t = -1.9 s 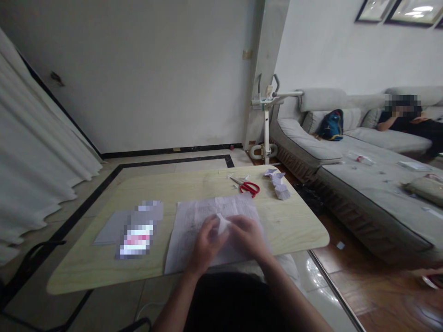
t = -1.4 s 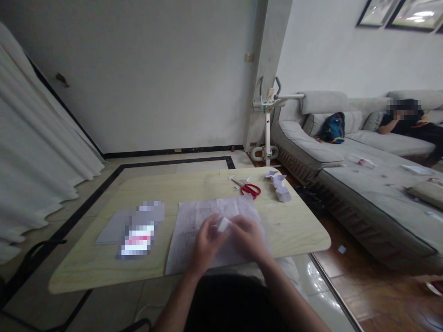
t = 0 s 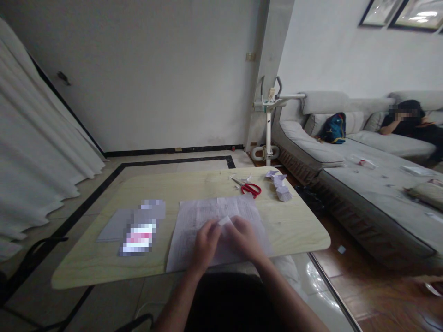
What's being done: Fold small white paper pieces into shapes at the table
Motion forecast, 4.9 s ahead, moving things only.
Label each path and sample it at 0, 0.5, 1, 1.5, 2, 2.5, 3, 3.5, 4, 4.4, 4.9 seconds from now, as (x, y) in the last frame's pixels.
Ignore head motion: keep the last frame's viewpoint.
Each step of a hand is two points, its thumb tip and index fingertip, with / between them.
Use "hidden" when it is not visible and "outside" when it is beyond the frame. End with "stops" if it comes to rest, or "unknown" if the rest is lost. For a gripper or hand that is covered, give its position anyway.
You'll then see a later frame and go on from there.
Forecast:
small white paper piece: (224, 222) (224, 223) (226, 222) (223, 221) (225, 226) (222, 223) (222, 225) (222, 226) (224, 223) (226, 228) (227, 234)
left hand: (220, 225)/(222, 222) (220, 227)/(222, 224) (221, 224)/(222, 223) (220, 225)/(218, 218) (220, 224)/(223, 223) (223, 227)/(223, 223) (225, 230)/(223, 220) (226, 230)/(226, 221) (225, 227)/(225, 226) (224, 227)/(226, 230) (224, 230)/(223, 241)

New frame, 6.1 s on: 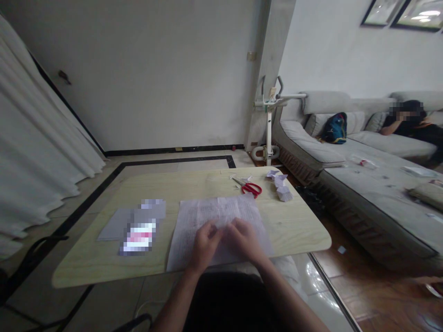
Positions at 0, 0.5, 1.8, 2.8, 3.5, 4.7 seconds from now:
left hand: (225, 227)/(222, 230) (221, 226)/(222, 234) (227, 235)/(226, 244) (217, 224)/(219, 232) (220, 225)/(221, 234) (224, 227)/(223, 226)
right hand: (228, 224)/(229, 235) (228, 226)/(232, 236) (231, 227)/(236, 237) (222, 236)/(225, 219) (227, 227)/(226, 227) (229, 225)/(228, 223)

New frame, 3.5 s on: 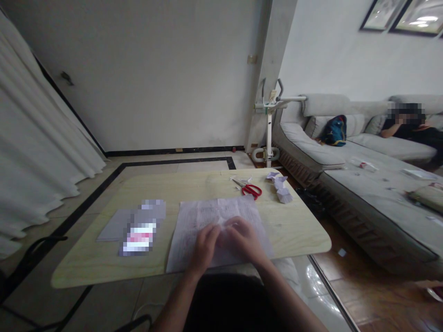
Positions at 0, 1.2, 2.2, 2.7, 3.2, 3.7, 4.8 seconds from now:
left hand: (220, 226)/(221, 236) (224, 228)/(223, 227) (222, 227)/(220, 224) (220, 227)/(218, 224) (224, 228)/(221, 227) (222, 226)/(221, 228) (224, 227)/(223, 222)
right hand: (227, 228)/(226, 229) (229, 227)/(228, 225) (231, 225)/(232, 224) stops

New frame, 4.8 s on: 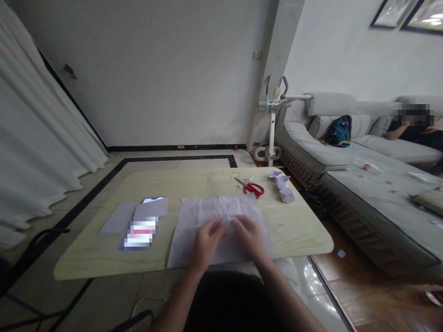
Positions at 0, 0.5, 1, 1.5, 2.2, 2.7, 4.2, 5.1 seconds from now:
left hand: (226, 225)/(224, 220) (225, 225)/(225, 224) (224, 226)/(222, 224) (226, 231)/(228, 231) (228, 233)/(232, 224) (228, 232)/(232, 223) (228, 227)/(226, 223) (224, 228)/(226, 239)

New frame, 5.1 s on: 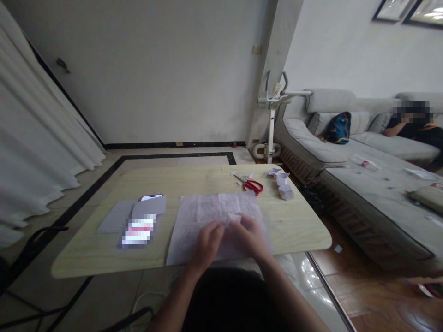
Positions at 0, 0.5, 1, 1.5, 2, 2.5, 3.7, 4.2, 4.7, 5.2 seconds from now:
left hand: (224, 225)/(226, 236) (230, 231)/(230, 239) (229, 228)/(232, 237) (226, 225)/(227, 237) (227, 225)/(228, 231) (223, 223)/(224, 230) (224, 225)/(225, 235) (221, 223)/(222, 226) (223, 223)/(224, 230) (225, 224)/(226, 232)

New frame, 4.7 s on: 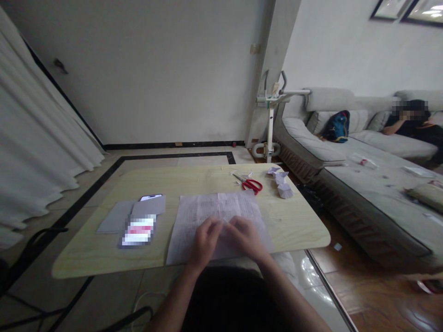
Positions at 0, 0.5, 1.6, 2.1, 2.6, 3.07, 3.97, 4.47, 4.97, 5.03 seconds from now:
left hand: (222, 223)/(223, 230) (224, 224)/(225, 231) (224, 225)/(225, 230) (218, 221)/(218, 230) (221, 223)/(221, 232) (220, 222)/(223, 214) (227, 227)/(226, 217) (223, 223)/(225, 217) stops

